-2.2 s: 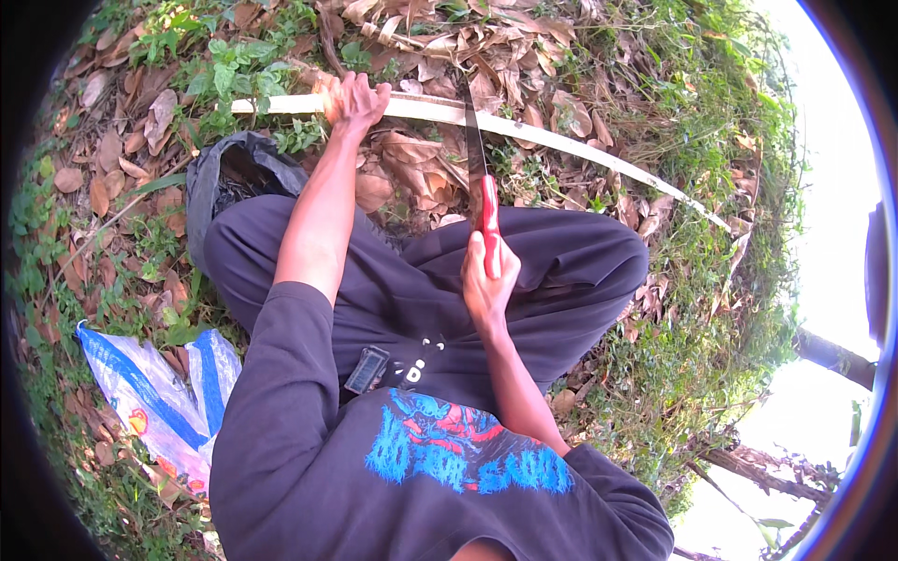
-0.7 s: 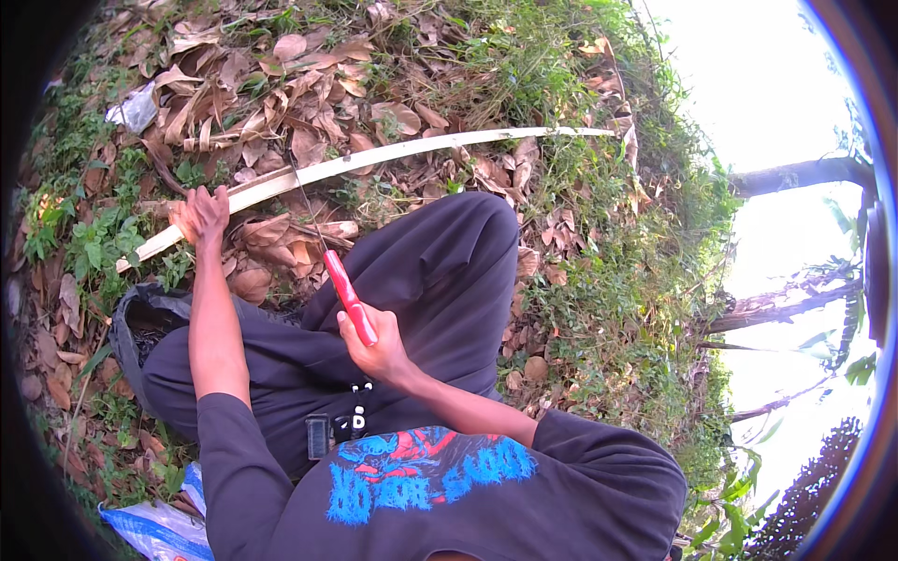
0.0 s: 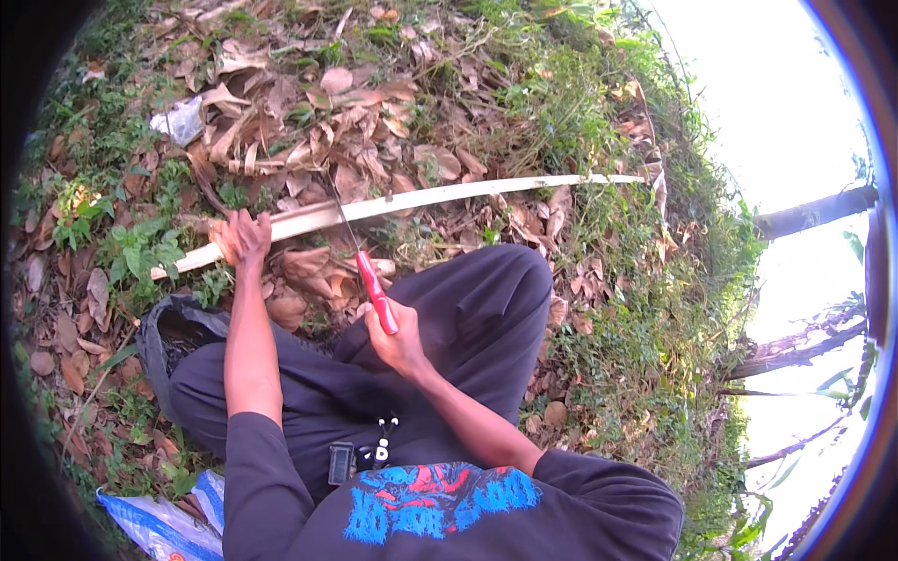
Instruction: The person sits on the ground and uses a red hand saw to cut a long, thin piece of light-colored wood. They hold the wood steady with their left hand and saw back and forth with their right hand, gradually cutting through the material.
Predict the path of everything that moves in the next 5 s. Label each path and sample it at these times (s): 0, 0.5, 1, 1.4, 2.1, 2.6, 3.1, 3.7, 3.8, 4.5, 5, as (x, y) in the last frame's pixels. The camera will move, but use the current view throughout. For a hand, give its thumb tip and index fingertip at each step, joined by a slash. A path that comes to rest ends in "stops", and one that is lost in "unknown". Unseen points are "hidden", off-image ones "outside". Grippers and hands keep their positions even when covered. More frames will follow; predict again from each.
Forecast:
red-handled hand saw: (362, 257) (361, 275) (364, 275) (361, 285) (362, 274) (362, 260) (360, 272) (362, 270) (355, 246) (358, 261) (364, 261)
right hand: (366, 308)/(372, 320) (370, 324)/(378, 338) (371, 326)/(374, 338) (371, 336)/(376, 350) (364, 332)/(370, 348) (368, 310)/(373, 323) (365, 329)/(371, 343) (365, 326)/(370, 338) (358, 297)/(362, 311) (363, 320)/(367, 331) (369, 323)/(372, 334)

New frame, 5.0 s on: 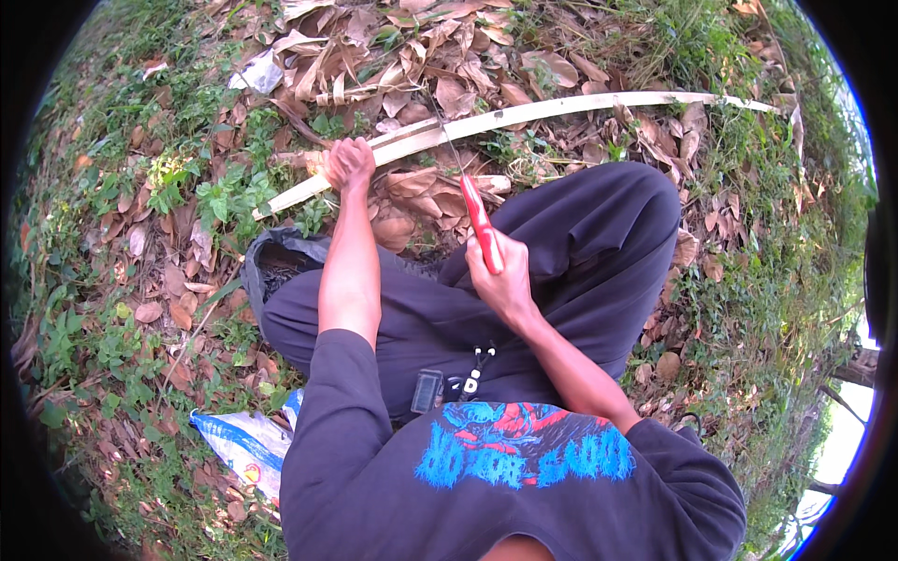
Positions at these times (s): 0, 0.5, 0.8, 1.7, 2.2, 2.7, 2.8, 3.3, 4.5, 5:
red-handled hand saw: (466, 180) (464, 184) (459, 195) (468, 225) (459, 185) (459, 170) (469, 217) (469, 225) (463, 186) (448, 205)
right hand: (471, 247)/(474, 259) (469, 253)/(475, 264) (463, 259)/(470, 272) (474, 282)/(479, 297) (465, 252)/(471, 266) (465, 232)/(471, 246) (473, 274)/(477, 285) (474, 283)/(481, 297) (466, 247)/(472, 258) (454, 272)/(463, 284)

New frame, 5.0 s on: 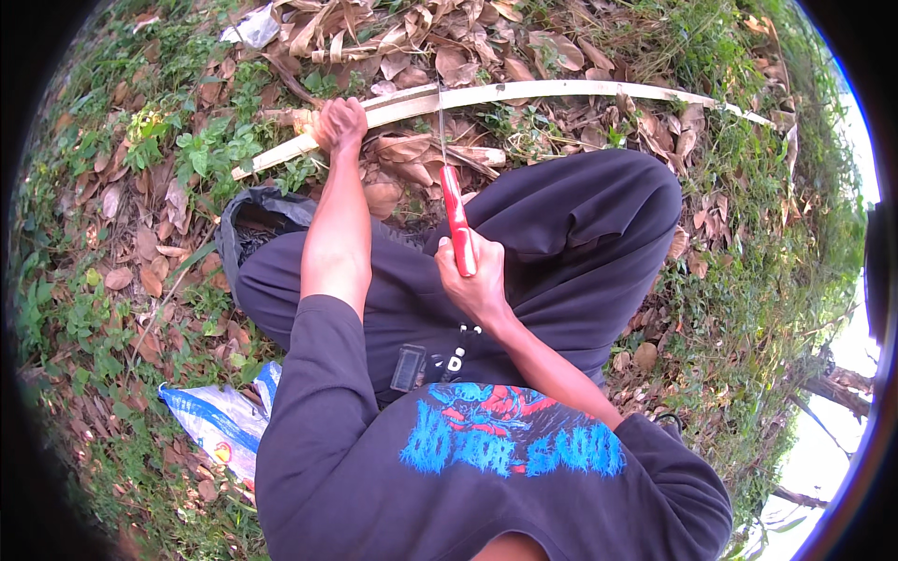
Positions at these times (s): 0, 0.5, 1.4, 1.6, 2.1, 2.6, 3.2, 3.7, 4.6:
red-handled hand saw: (448, 171) (479, 202) (461, 131) (454, 188) (473, 154) (464, 124) (443, 116) (460, 181) (487, 202)
right hand: (448, 240)/(455, 254) (477, 271)/(482, 287) (461, 193)/(471, 211) (447, 254)/(461, 270) (477, 212)/(485, 229) (468, 179)/(473, 193) (440, 159)/(454, 176) (452, 237)/(464, 258) (495, 271)/(499, 290)

